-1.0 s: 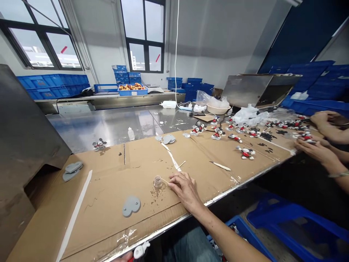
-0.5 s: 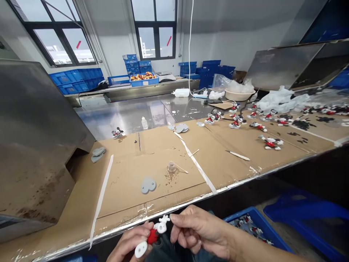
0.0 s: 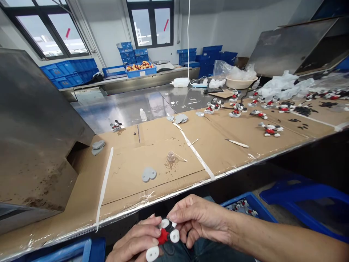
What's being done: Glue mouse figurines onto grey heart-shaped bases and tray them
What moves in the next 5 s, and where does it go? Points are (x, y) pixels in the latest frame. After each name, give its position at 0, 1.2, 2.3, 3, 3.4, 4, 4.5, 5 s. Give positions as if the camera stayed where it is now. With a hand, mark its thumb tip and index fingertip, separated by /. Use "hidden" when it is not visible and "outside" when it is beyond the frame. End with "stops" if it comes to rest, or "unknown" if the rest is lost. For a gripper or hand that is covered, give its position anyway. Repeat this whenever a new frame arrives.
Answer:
mouse figurine with red shirt: (163, 237) (147, 165) (150, 167) stops
right hand: (169, 216)/(170, 223) (148, 171)/(151, 165) (154, 171)/(153, 164) stops

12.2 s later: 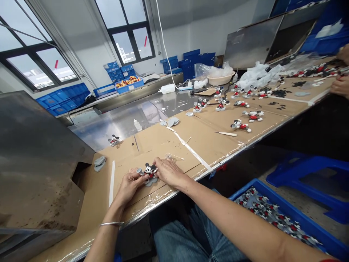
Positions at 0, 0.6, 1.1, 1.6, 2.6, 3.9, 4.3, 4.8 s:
left hand: (148, 174)/(149, 179) (147, 180)/(146, 180) (148, 181)/(149, 180) (147, 181)/(149, 179) (146, 180)/(149, 182) (148, 181)/(149, 183) (148, 184)/(149, 180) (148, 184)/(149, 180)

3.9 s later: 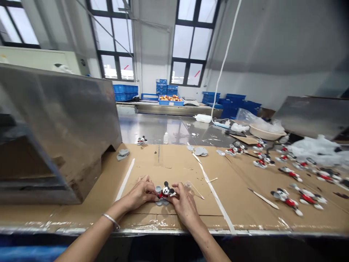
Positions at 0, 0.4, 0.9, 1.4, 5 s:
mouse figurine with red shirt: (164, 193) (165, 193) (164, 194) (163, 194) outside
grey heart-shaped base: (162, 202) (162, 204) (162, 204) (162, 203) outside
right hand: (172, 196)/(170, 188) (171, 197)/(170, 189) (171, 196)/(169, 188) (172, 197)/(169, 188) outside

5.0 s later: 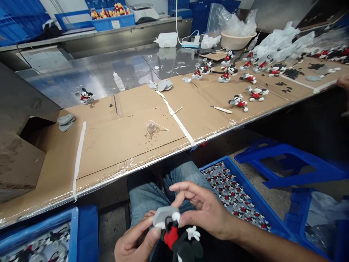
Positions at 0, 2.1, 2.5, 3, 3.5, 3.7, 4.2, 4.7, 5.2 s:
mouse figurine with red shirt: (173, 237) (161, 213) (163, 211) (163, 210) (164, 208) stops
grey heart-shaped base: (165, 215) (163, 224) (166, 222) (166, 220) stops
right hand: (176, 224)/(170, 190) (164, 214)/(164, 206) (168, 211)/(167, 204) (170, 212)/(167, 204) (170, 211)/(171, 207) (170, 211)/(171, 206) (170, 211)/(170, 206) stops

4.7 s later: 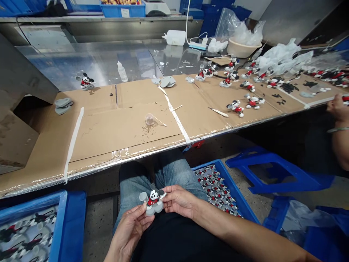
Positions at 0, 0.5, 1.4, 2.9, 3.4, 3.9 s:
mouse figurine with red shirt: (153, 199) (153, 197) (97, 147) (97, 144) stops
grey heart-shaped base: (154, 209) (155, 208) (100, 158) (101, 155) stops
left hand: (148, 203)/(148, 204) (150, 201)/(149, 204) (92, 152)/(96, 152) (92, 152)/(95, 147) unknown
right hand: (160, 201)/(158, 195) (160, 200)/(159, 195) (103, 150)/(106, 146) (103, 149)/(105, 145) unknown

